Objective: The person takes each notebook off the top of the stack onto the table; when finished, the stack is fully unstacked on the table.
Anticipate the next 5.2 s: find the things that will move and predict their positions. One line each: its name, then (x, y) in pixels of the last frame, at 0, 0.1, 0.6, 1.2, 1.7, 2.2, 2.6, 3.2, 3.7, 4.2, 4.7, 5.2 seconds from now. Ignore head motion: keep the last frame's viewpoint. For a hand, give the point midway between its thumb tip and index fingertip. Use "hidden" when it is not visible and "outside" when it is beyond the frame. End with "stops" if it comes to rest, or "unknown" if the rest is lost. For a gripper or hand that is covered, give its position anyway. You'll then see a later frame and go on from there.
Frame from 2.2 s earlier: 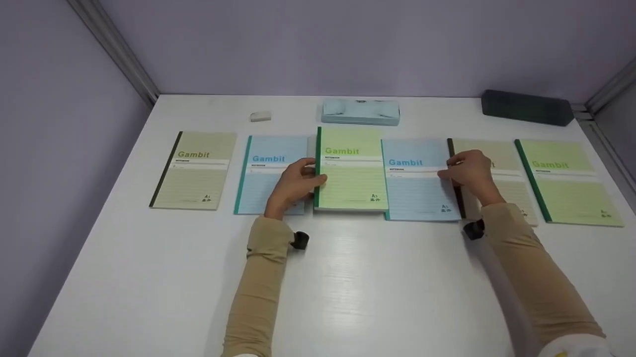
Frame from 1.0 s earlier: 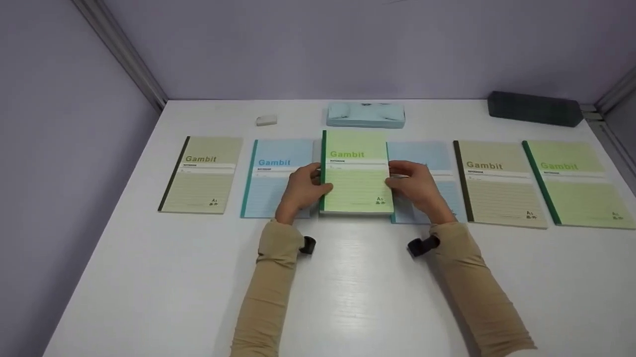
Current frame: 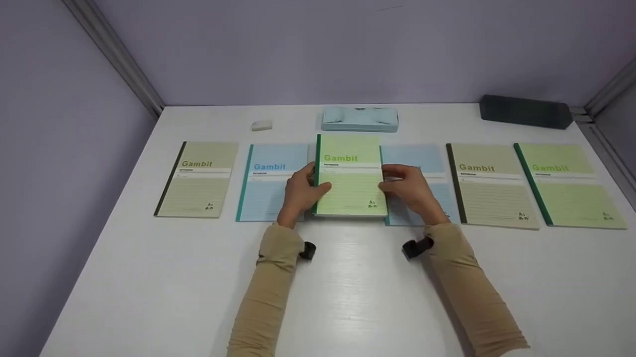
green Gambit notebook: (350, 174) (348, 174) (342, 183) (331, 186) (283, 188) (212, 217) (176, 250) (155, 292) (161, 287) (165, 285) stops
left hand: (326, 171) (323, 171) (316, 180) (301, 174) (252, 176) (179, 207) (143, 240) (127, 277) (137, 275) (137, 279) (188, 220) (305, 177)

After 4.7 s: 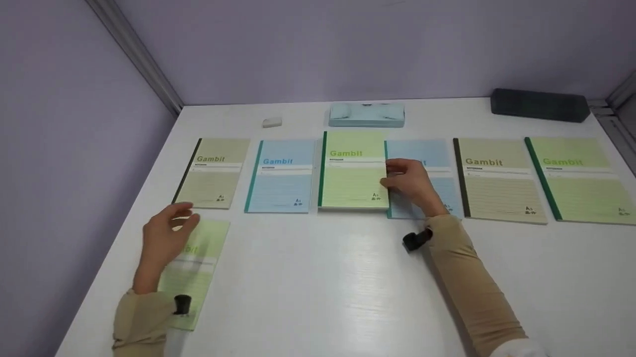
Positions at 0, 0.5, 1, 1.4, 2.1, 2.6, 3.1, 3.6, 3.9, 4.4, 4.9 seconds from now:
green Gambit notebook: (354, 169) (354, 169) (354, 169) (354, 165) (353, 165) (347, 171) (344, 171) (343, 175) (336, 177) (315, 200) (285, 249)
left hand: (199, 209) (309, 170) (328, 163) (334, 164) (332, 162) (322, 166) (319, 160) (317, 162) (310, 164) (281, 187) (254, 229)

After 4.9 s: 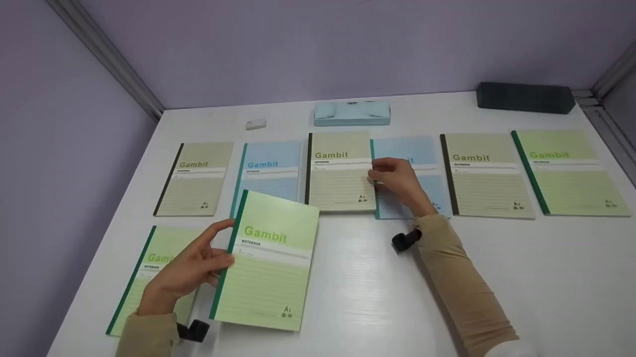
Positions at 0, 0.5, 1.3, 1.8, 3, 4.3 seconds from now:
green Gambit notebook: (267, 259) (251, 292) (247, 283) stops
tan Gambit notebook: (341, 171) (341, 171) (341, 171) (341, 171) (341, 171) (321, 170)
left hand: (237, 238) (226, 270) (220, 274) (248, 214) (312, 168) (315, 171)

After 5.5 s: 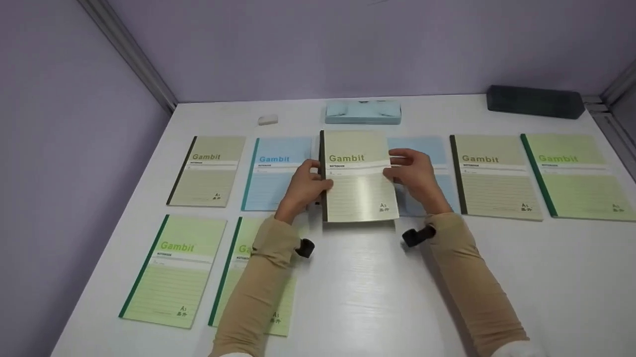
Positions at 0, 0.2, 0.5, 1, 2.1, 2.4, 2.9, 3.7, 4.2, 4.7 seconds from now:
tan Gambit notebook: (359, 175) (362, 180) (359, 199) (352, 253) (343, 270) stops
tan Gambit notebook: (323, 168) (323, 168) (323, 168) (323, 168) (323, 168) (323, 168) (323, 168) (323, 168) (351, 167) (350, 168)
left hand: (329, 172) (329, 177) (327, 188) (318, 239) (312, 258) (309, 259) (312, 192) (328, 179) stops
right hand: (386, 163) (389, 167) (390, 187) (384, 236) (382, 256) (383, 257) (384, 203) (379, 176) stops

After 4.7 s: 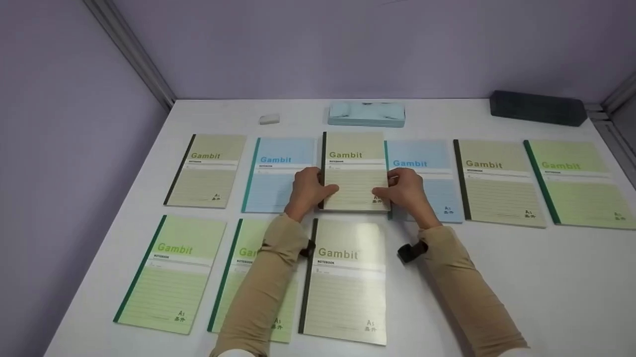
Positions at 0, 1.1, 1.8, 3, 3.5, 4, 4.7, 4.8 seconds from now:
tan Gambit notebook: (355, 171) (356, 173) (363, 176) (442, 246) (450, 292) (439, 293) stops
right hand: (380, 183) (385, 169) (389, 162) (476, 224) (479, 266) (468, 276) (474, 290) (473, 282)

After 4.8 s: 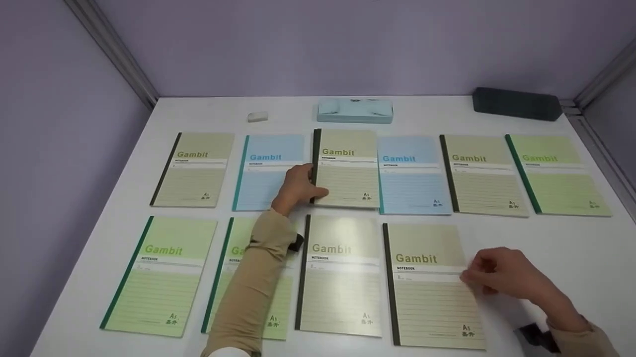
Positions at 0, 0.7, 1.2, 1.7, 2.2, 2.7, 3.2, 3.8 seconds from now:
tan Gambit notebook: (347, 168) (347, 168) (347, 168) (346, 163) (347, 160) (349, 160) (370, 157) (409, 157)
right hand: (463, 271) (384, 184) (375, 177) (375, 177) (375, 175) (373, 165) (390, 159) (431, 155)

